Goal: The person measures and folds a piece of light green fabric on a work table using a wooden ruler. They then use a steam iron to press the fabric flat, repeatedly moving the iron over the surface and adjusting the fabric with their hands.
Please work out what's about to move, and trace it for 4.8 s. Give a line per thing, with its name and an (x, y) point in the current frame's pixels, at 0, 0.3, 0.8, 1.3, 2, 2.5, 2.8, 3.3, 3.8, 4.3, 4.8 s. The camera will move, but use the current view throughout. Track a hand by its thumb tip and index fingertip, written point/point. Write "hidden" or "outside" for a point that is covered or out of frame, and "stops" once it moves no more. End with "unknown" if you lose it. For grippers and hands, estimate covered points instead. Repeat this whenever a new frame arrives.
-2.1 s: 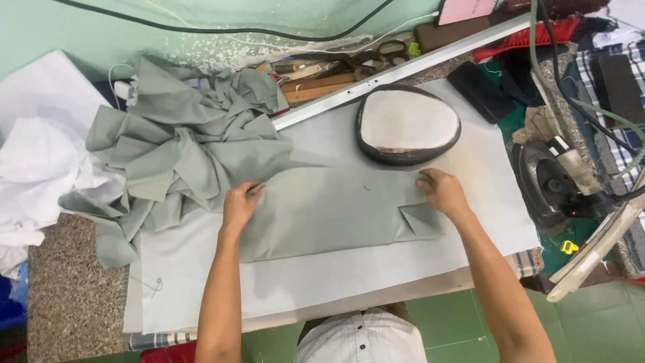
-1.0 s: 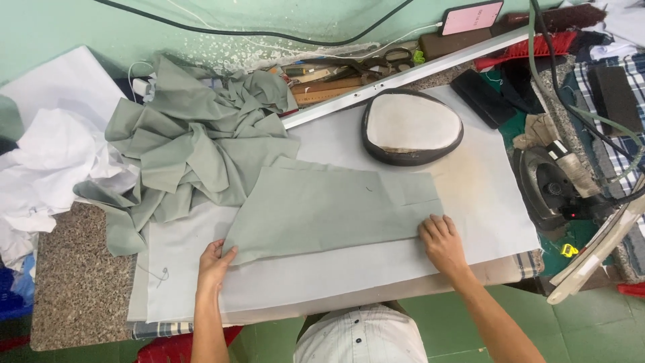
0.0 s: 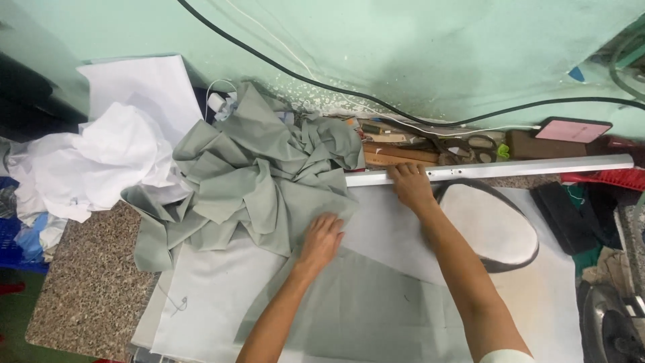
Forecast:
wooden ruler: (401, 153) (401, 153) (401, 153) (415, 172) (507, 324) (391, 268) (389, 298) (249, 309) (264, 294) (227, 247) (286, 186)
blue tailor's chalk: (575, 74) (575, 74) (575, 74) (575, 74) (575, 74) (575, 74) (564, 68) (559, 136) (473, 351) outside (396, 211)
long white metal bar: (489, 170) (497, 173) (496, 224) (494, 226) (506, 227) (506, 227) (506, 227) (506, 227) (506, 227) (506, 227) (483, 222)
left hand: (342, 233)/(342, 221) (350, 224)/(350, 210) (338, 240)/(337, 226) (364, 200)/(358, 188) (390, 292)/(395, 254) (347, 298)/(355, 275) (378, 323)/(373, 311) (253, 351)/(250, 345) (258, 317)/(247, 321) (238, 273)/(227, 274) (277, 198)/(276, 199)
right hand: (394, 185)/(393, 170) (397, 189)/(396, 176) (385, 189)/(382, 179) (390, 177)/(395, 159) (448, 289)/(455, 278) (551, 177)/(550, 185) (545, 97)/(566, 72) (547, 142)/(548, 152) (473, 345)/(475, 344) outside (396, 213)/(390, 211)

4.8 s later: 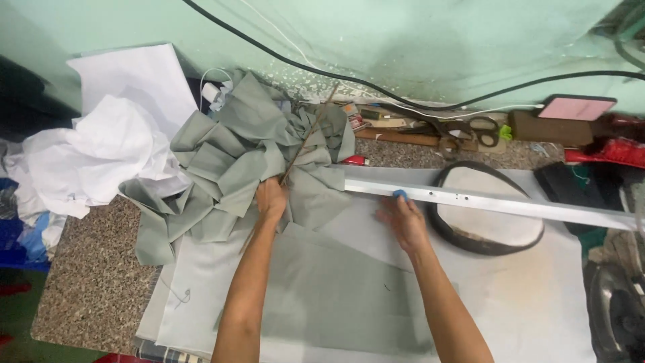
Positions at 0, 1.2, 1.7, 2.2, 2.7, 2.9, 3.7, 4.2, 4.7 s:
light green fabric sleeve piece: (338, 297) (338, 297) (338, 297) (353, 299) (343, 312) (343, 312) (343, 312) (344, 311) (337, 307)
wooden ruler: (287, 173) (412, 252) (435, 254) stops
blue tailor's chalk: (400, 195) (522, 305) stops
long white metal bar: (489, 204) (504, 188) stops
left hand: (279, 186)/(278, 187) (400, 259)/(403, 239) (297, 277)/(291, 263) (246, 315)/(228, 311) (225, 315)/(211, 302) (228, 305)/(214, 285) (229, 306)/(214, 285) (352, 330)/(347, 301) (282, 224)/(256, 212)
right hand: (399, 197)/(394, 196) (521, 308)/(520, 302) (486, 353)/(487, 347) outside/(464, 358) outside/(484, 350) (474, 334)/(497, 316) (521, 361)/(543, 347) (394, 331)/(403, 308) (383, 327)/(388, 305)

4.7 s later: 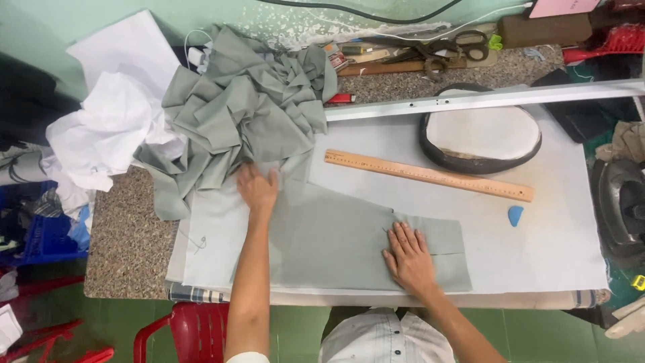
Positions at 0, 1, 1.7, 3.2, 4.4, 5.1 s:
left hand: (281, 173)/(256, 166) (353, 239)/(339, 217) (354, 240)/(339, 217) (353, 240)/(341, 220) (406, 246)/(409, 252) (332, 247)/(322, 243)
right hand: (385, 251)/(389, 231) (398, 289)/(403, 292) (402, 275)/(406, 275) (445, 229)/(449, 229) (470, 243)/(481, 230) (409, 260)/(416, 259)

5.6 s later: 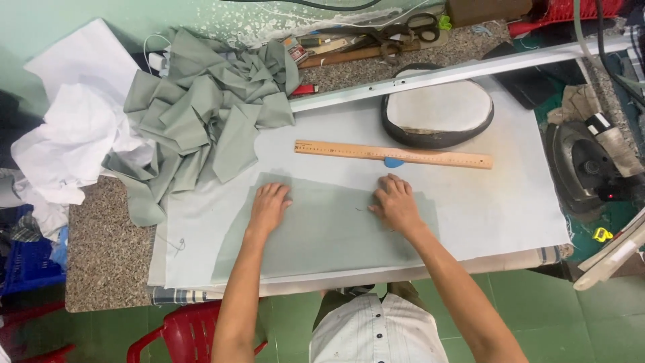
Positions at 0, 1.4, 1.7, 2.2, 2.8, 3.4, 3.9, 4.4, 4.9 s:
oval black and white pressing pad: (437, 107) (437, 107) (437, 107) (437, 107) (436, 92) (442, 86) (442, 86) (436, 96) (441, 82)
left hand: (288, 202)/(287, 191) (273, 183)/(266, 181) (270, 188)/(258, 188) (293, 196)/(283, 188) (313, 205)/(299, 192) (270, 238)/(251, 225) (269, 245)/(246, 230) (424, 291)/(436, 263) (386, 261)/(388, 249)
right hand: (372, 208)/(377, 195) (407, 211)/(409, 204) (405, 209)/(414, 202) (397, 180)/(402, 170) (420, 137)/(432, 115) (460, 194)/(482, 176) (457, 204)/(476, 191) (448, 118)/(448, 130) (390, 188)/(396, 167)

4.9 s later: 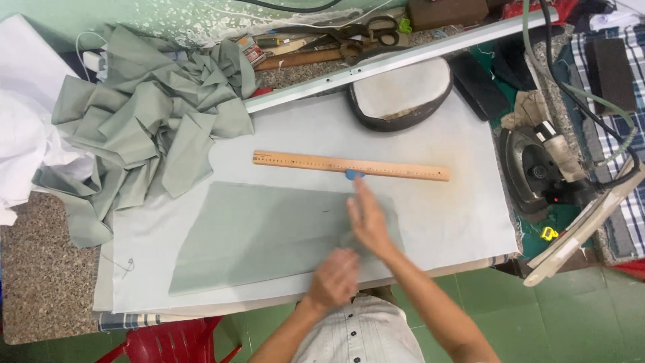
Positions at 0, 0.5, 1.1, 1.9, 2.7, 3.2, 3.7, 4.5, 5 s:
wooden ruler: (351, 165) (351, 165) (351, 165) (351, 165) (351, 165) (351, 165) (351, 165) (351, 165) (366, 150)
left hand: (349, 276)/(351, 263) (282, 231)/(266, 211) (282, 231)/(266, 210) (283, 231)/(268, 210) (249, 220)/(239, 216) (260, 218)/(254, 210) (263, 214)/(254, 208) (247, 210)/(240, 203) (317, 264)/(307, 256)
right hand: (353, 200)/(358, 179) (428, 215)/(446, 205) (388, 219)/(392, 215) (362, 227)/(370, 210) (332, 241)/(335, 222) (306, 221)/(312, 218) (323, 220)/(333, 217) (363, 208)/(366, 205) (411, 164)/(416, 158)

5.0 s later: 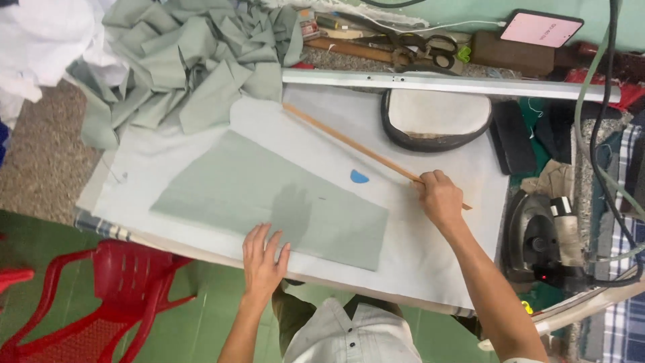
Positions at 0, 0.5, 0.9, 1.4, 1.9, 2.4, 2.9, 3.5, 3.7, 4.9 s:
wooden ruler: (377, 156) (314, 302) (338, 320) (359, 311) (361, 307) (362, 307) (363, 308) (361, 308) (362, 309) (252, 110)
left hand: (287, 243)/(281, 231) (319, 290)/(315, 275) (347, 303)/(342, 290) (362, 296)/(357, 283) (364, 296)/(357, 284) (365, 296)/(359, 284) (367, 298)/(360, 285) (367, 297)/(359, 284) (367, 298)/(359, 284) (243, 109)/(246, 113)
right hand: (415, 187)/(422, 184) (401, 226)/(410, 212) (396, 246)/(390, 226) (396, 245)/(389, 227) (396, 243)/(389, 227) (397, 243)/(389, 227) (397, 242)/(390, 226) (396, 241)/(390, 226) (396, 241)/(390, 226) (407, 251)/(409, 240)

